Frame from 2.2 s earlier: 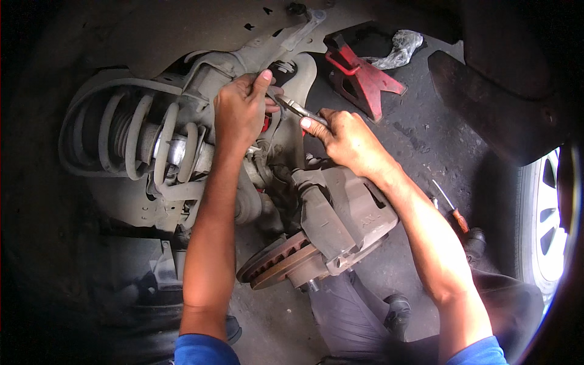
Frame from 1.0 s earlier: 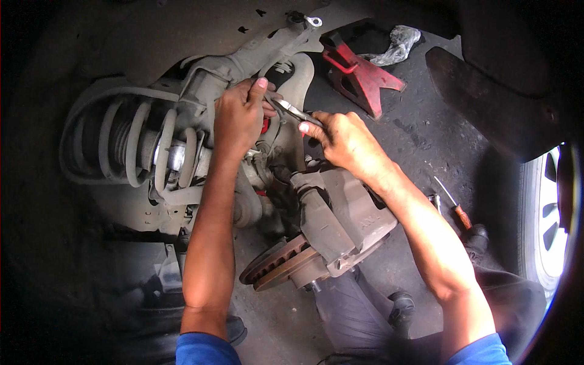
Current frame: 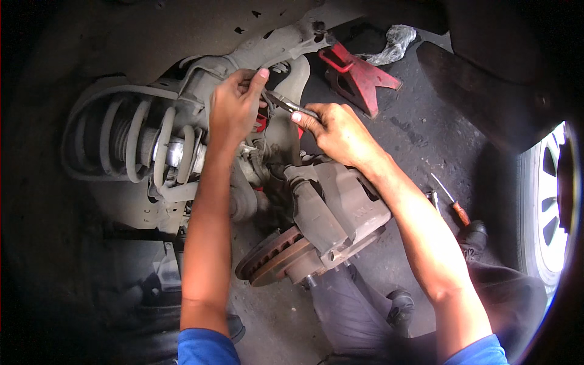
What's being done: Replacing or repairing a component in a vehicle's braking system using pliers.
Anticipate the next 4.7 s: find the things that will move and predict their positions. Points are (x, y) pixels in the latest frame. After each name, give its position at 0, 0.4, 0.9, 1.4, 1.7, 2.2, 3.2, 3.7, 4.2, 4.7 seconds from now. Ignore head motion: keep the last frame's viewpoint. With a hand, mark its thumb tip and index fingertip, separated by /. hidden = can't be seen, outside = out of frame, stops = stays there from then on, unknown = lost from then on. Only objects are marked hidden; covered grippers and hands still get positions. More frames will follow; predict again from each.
metal cutting pliers: (294, 108) (297, 106) (300, 105) (301, 105) (300, 105) (303, 104) (308, 105) (301, 76) (314, 79) (309, 80)
gray sensor cable with metal bracket: (266, 96) (270, 91) (273, 87) (274, 89) (275, 93) (280, 93) (280, 92) (288, 95) (302, 95) (300, 98)
left hand: (267, 68)/(261, 77) (273, 61)/(264, 78) (278, 60)/(271, 79) (278, 60)/(273, 78) (279, 70)/(274, 84) (283, 70)/(275, 84) (280, 68)/(276, 82) (288, 75)/(286, 85) (300, 99)/(296, 100) (294, 107)/(295, 106)
right hand: (292, 117)/(303, 120) (298, 114)/(306, 117) (300, 114)/(310, 122) (301, 111)/(313, 122) (300, 112)/(311, 118) (302, 112)/(314, 121) (306, 110)/(321, 129) (287, 107)/(297, 85) (299, 105)/(304, 98) (304, 108)/(304, 94)

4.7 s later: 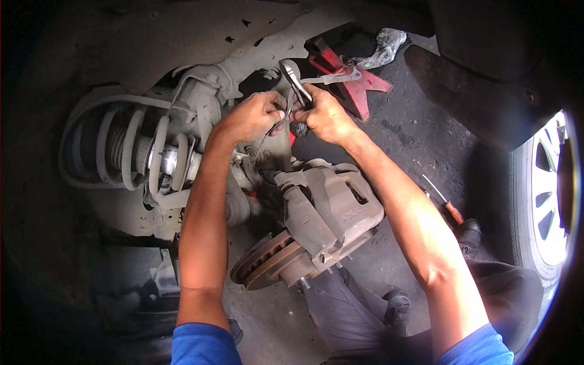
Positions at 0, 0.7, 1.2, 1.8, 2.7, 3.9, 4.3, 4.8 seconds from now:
metal cutting pliers: (297, 87) (291, 90) (292, 104) (311, 100) (303, 103) stops
gray sensor cable with metal bracket: (289, 105) (287, 109) (294, 117) (301, 121) (296, 126) stops
left hand: (283, 113)/(284, 113) (286, 112)/(276, 116) (283, 114)/(274, 124) (286, 134)/(286, 126) (286, 131)/(285, 129) (281, 125)/(285, 125) (285, 128)/(286, 126) (288, 126)/(283, 129)
right hand: (293, 115)/(293, 101) (292, 111)/(290, 103) (302, 122)/(298, 114) (311, 119)/(312, 125) (302, 118)/(302, 127) (293, 126)/(294, 128) stops

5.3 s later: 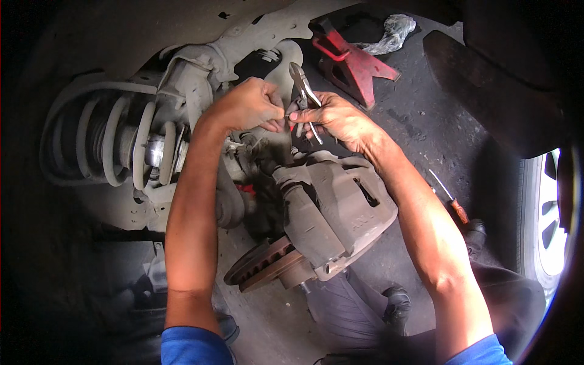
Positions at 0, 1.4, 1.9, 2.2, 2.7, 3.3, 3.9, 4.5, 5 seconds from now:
metal cutting pliers: (305, 89) (314, 92) (315, 92) (317, 91) (321, 84) (318, 83) (328, 78) (314, 70) (297, 75)
gray sensor cable with metal bracket: (288, 115) (293, 108) (296, 111) (297, 113) (296, 107) (298, 105) (311, 103) (302, 88) (284, 99)
left hand: (282, 113)/(279, 113) (288, 118)/(288, 108) (287, 117)/(285, 105) (287, 117)/(285, 108) (291, 116)/(286, 117) (292, 112)/(283, 116) (286, 62)/(280, 73) (164, 196)/(175, 198) (255, 141)/(259, 145)
right hand: (291, 115)/(292, 115) (298, 106)/(301, 116) (300, 104)/(301, 113) (300, 103)/(302, 112) (298, 99)/(303, 106) (307, 105)/(311, 108) (316, 101)/(318, 102) (302, 85)/(302, 91) (289, 90)/(289, 92)

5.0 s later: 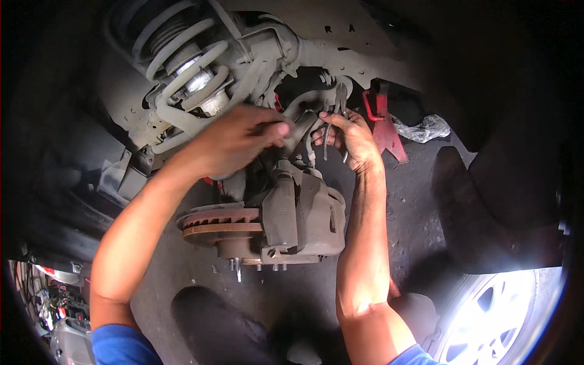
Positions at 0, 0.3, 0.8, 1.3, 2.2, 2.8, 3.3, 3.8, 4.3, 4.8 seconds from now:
metal cutting pliers: (339, 107) (336, 111) (346, 113) (347, 118) (335, 131) (333, 130) (332, 132) (333, 132) stops
gray sensor cable with metal bracket: (317, 116) (312, 118) (318, 125) (317, 120) (314, 127) (311, 127) (310, 128) (310, 127) stops
left hand: (283, 128)/(280, 133) (303, 125)/(298, 120) (302, 133)/(297, 125) (300, 124)/(296, 122) (299, 128)/(299, 125) (297, 128)/(297, 124) (297, 128)/(298, 123) (297, 127)/(299, 121) (297, 127)/(299, 122) (302, 124)/(299, 116)
right hand: (326, 112)/(324, 114) (322, 117)/(323, 117) (327, 122)/(326, 121) (329, 126)/(336, 126) (345, 146)/(345, 130) (340, 147)/(341, 130) (338, 150)/(342, 132) (337, 150)/(343, 134) (327, 156)/(344, 151) (325, 152)/(343, 156)

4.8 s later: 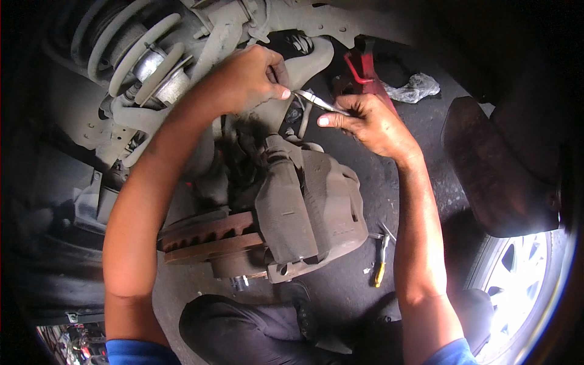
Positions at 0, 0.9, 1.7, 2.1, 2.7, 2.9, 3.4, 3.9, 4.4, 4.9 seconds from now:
metal cutting pliers: (323, 105) (317, 90) (311, 92) (312, 93) (316, 93) stops
left hand: (283, 96)/(278, 89) (291, 94)/(295, 100) (292, 101)/(291, 105) (290, 101)/(291, 107) (291, 100)/(292, 101) (291, 99)/(292, 100) (293, 97)/(291, 100) (293, 96)/(289, 100) stops
right hand: (319, 123)/(340, 126) (322, 109)/(331, 96) (325, 113)/(328, 92) (323, 113)/(327, 94) (317, 108)/(330, 102) (316, 109)/(332, 104) (315, 105)/(328, 107) (326, 107)/(330, 90) (325, 109)/(328, 90) (316, 107)/(329, 97)

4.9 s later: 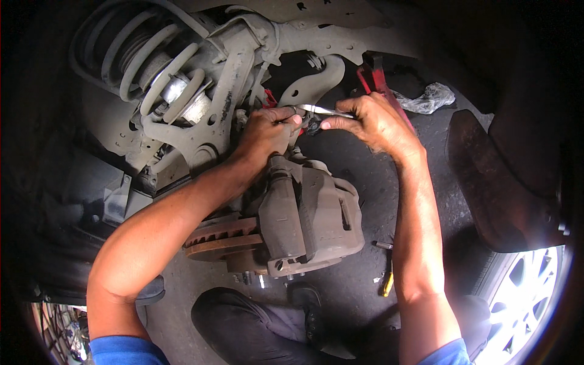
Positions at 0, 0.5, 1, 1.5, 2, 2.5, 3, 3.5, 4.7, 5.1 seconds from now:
metal cutting pliers: (324, 111) (323, 111) (320, 109) (318, 110) (308, 96) (313, 81) (306, 92) (302, 90) (308, 88) (310, 88)
gray sensor cable with metal bracket: (304, 120) (303, 119) (303, 120) (305, 122) (298, 118) (304, 109) (301, 114) (296, 110) stops
left hand: (300, 117)/(299, 120) (299, 117)/(298, 119) (300, 118)/(298, 120) (302, 121)/(298, 120) (298, 117)/(299, 120) (293, 116)/(289, 110) (293, 118)/(286, 114) (292, 113)/(288, 108) (285, 107)/(284, 108) (290, 117)/(288, 112)
right hand: (322, 126)/(336, 115) (325, 127)/(337, 119) (331, 127)/(337, 112) (327, 129)/(333, 114) (307, 114)/(326, 117) (309, 100)/(317, 110) (306, 111)/(311, 117) (302, 113)/(304, 113) (299, 109)/(298, 110) (303, 108)/(303, 110)

